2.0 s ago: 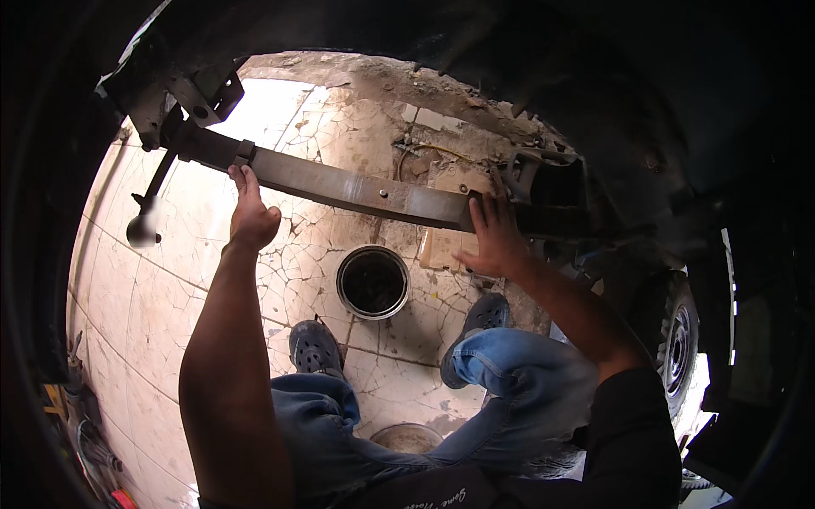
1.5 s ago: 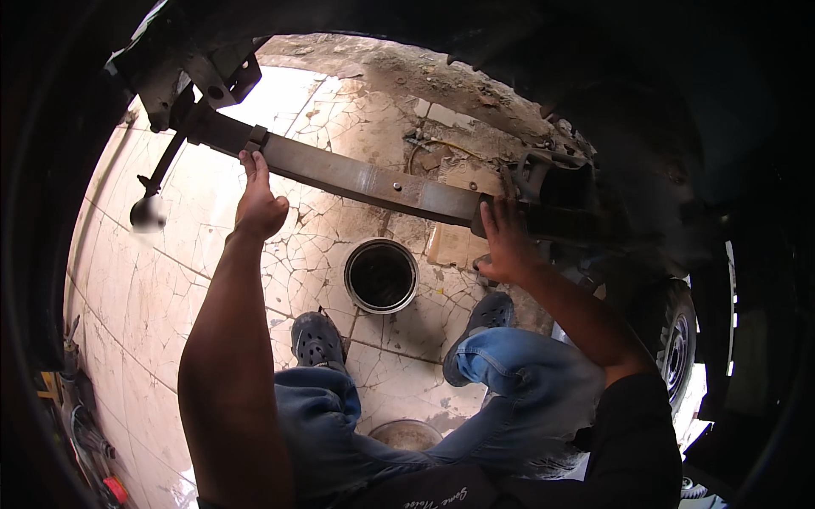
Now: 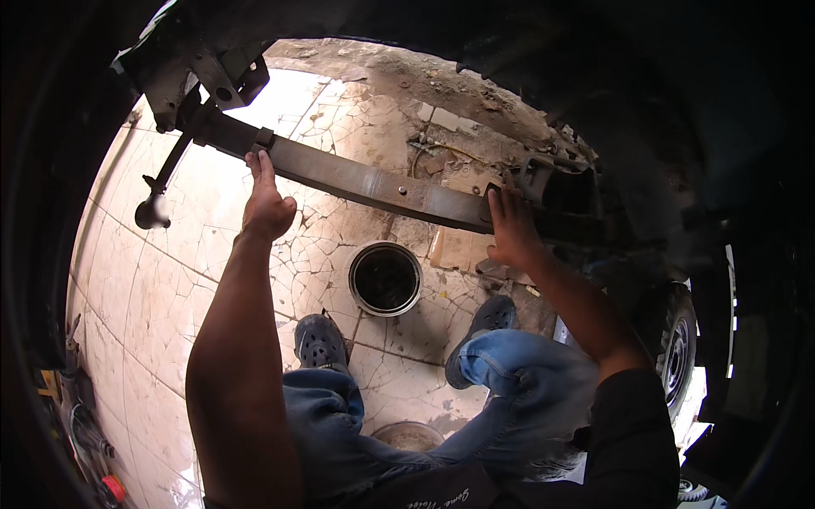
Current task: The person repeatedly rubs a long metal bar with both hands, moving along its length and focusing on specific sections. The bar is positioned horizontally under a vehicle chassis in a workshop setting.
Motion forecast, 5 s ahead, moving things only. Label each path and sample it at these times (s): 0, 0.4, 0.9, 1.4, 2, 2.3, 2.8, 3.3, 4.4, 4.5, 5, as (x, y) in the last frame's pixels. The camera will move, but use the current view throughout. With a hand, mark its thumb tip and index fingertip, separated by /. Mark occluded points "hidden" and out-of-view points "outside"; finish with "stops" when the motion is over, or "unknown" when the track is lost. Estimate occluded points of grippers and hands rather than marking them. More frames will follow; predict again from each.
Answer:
dark sandpaper piece: (500, 207) (500, 210) (499, 204) (498, 205) (493, 218) (493, 206) (490, 212) (485, 221) (479, 204) (461, 215) (460, 206)
left hand: (282, 199)/(257, 150) (265, 191)/(241, 145) (269, 200)/(246, 154) (274, 201)/(249, 156) (275, 201)/(252, 155) stops
right hand: (491, 250)/(494, 194) (491, 255)/(495, 199) (491, 249)/(495, 192) (492, 250)/(495, 191) (491, 257)/(491, 202) (491, 249)/(490, 193) (489, 255)/(484, 198) (484, 255)/(476, 203) (470, 249)/(467, 193) (461, 255)/(455, 197) (455, 249)/(449, 193)

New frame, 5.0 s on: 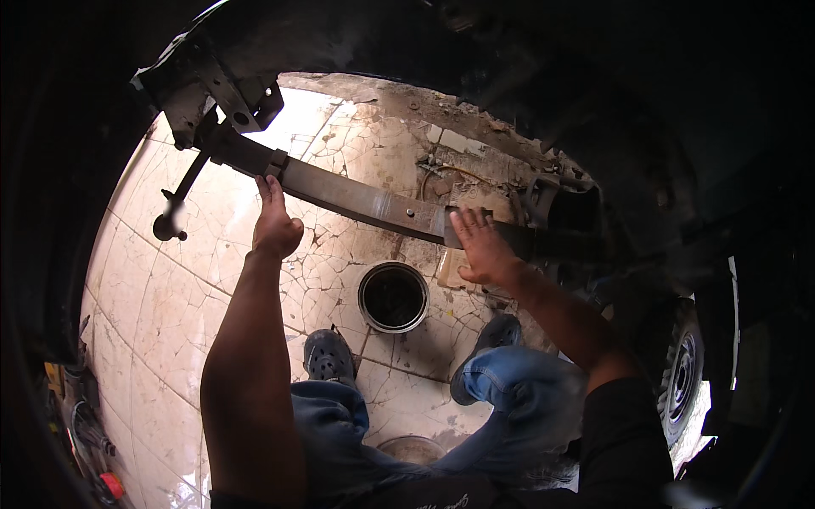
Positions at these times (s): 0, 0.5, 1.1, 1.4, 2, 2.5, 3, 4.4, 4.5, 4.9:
dark sandpaper piece: (466, 227) (459, 224) (451, 218) (452, 216) (452, 224) (457, 220) (453, 222) (444, 226) (444, 219) (442, 217)
right hand: (460, 268)/(455, 214) (450, 265)/(446, 210) (437, 259)/(434, 203) (437, 258)/(435, 202) (441, 264)/(437, 210) (446, 249)/(442, 205) (439, 256)/(436, 206) (429, 264)/(427, 208) (429, 259)/(428, 204) (427, 259)/(428, 202)

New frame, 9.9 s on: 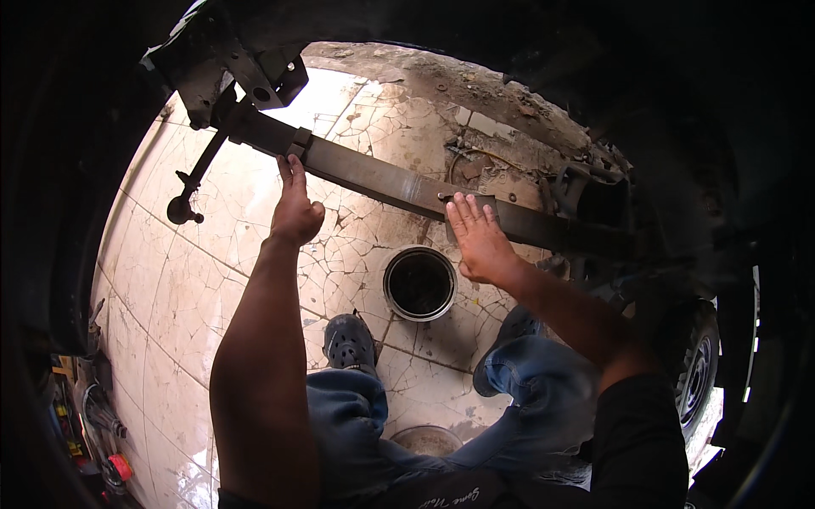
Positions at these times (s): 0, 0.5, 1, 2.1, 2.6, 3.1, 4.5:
right hand: (461, 259)/(455, 202) (461, 243)/(458, 191) (455, 241)/(451, 187) (465, 244)/(450, 188) (464, 243)/(450, 190) (462, 241)/(451, 189) (454, 245)/(458, 189)

